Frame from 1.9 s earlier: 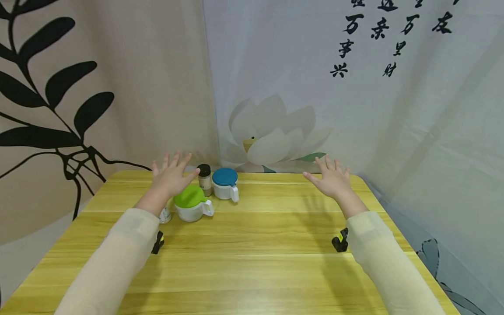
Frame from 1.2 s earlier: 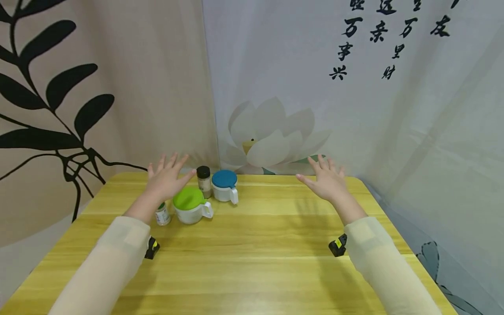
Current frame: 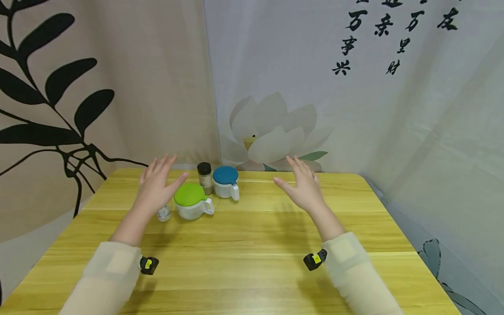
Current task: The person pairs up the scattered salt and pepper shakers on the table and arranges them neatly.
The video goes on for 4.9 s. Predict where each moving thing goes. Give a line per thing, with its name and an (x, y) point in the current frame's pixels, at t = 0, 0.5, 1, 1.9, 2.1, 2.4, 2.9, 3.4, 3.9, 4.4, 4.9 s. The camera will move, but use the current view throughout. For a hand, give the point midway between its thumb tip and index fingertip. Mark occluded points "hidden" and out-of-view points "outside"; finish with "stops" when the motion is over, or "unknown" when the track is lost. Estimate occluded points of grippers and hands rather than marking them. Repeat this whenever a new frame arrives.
left hand: (177, 164) (169, 166) (159, 171) (144, 182) (144, 185) unknown
right hand: (276, 167) (261, 174) (245, 181) (225, 189) (223, 192) (220, 195) (214, 198) (205, 199) (198, 198) stops

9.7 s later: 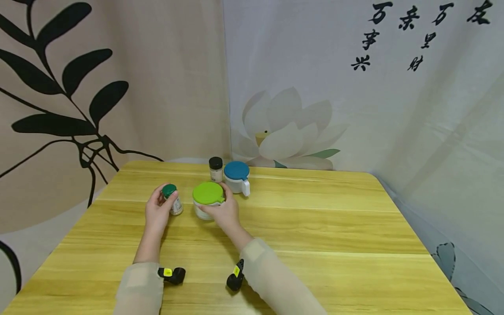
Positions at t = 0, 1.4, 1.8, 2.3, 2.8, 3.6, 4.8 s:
small shaker with dark green cap: (173, 200) (184, 199) (190, 199) (201, 200) (209, 201) (225, 206) (248, 214)
white seasoning pot with lime green lid: (209, 200) (218, 201) (226, 201) (235, 200) (247, 200) (267, 205) (299, 210)
left hand: (168, 187) (181, 187) (188, 187) (199, 188) (208, 189) (224, 194) (249, 203)
right hand: (205, 193) (216, 195) (223, 194) (233, 194) (244, 195) (264, 199) (297, 205)

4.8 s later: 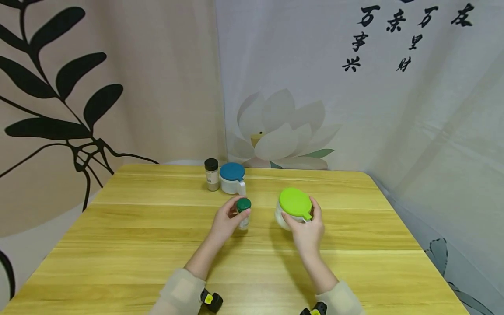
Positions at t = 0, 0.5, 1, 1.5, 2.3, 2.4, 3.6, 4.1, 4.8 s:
small shaker with dark green cap: (243, 214) (256, 215) (269, 218) (278, 220) (294, 222) (295, 222) (304, 225) (307, 226) (308, 227)
white seasoning pot with lime green lid: (294, 209) (307, 212) (321, 217) (332, 220) (343, 225) stops
left hand: (244, 203) (258, 203) (271, 207) (280, 210) (296, 212) (298, 213) (307, 216) (309, 216) (311, 218)
right hand: (291, 204) (305, 207) (320, 212) (331, 215) (342, 219) (342, 220) (341, 221) stops

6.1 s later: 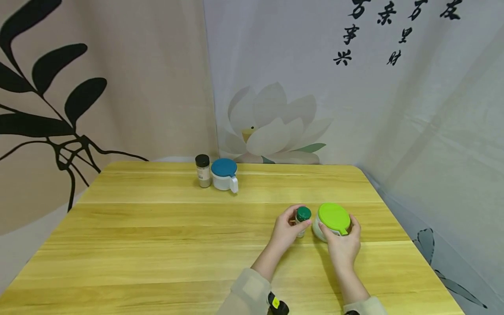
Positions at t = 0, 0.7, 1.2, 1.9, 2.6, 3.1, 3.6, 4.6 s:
left hand: (304, 212) (303, 214) (303, 215) (300, 214) (295, 214) (292, 215) (286, 215) (269, 202)
right hand: (331, 218) (330, 218) (332, 219) (333, 217) (333, 216) (333, 216) (331, 215) (319, 209)

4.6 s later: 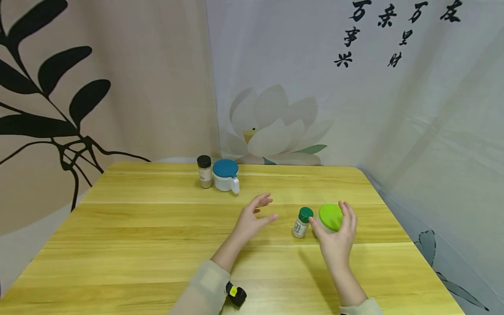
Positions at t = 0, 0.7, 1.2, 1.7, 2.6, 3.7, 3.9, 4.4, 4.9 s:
left hand: (270, 203) (254, 192) (244, 185) (233, 182) (211, 182) (190, 162) (188, 157) (193, 154) (195, 157)
right hand: (320, 210) (307, 203) (295, 197) (282, 195) (255, 195) (242, 180) (240, 176) (232, 170) (228, 171)

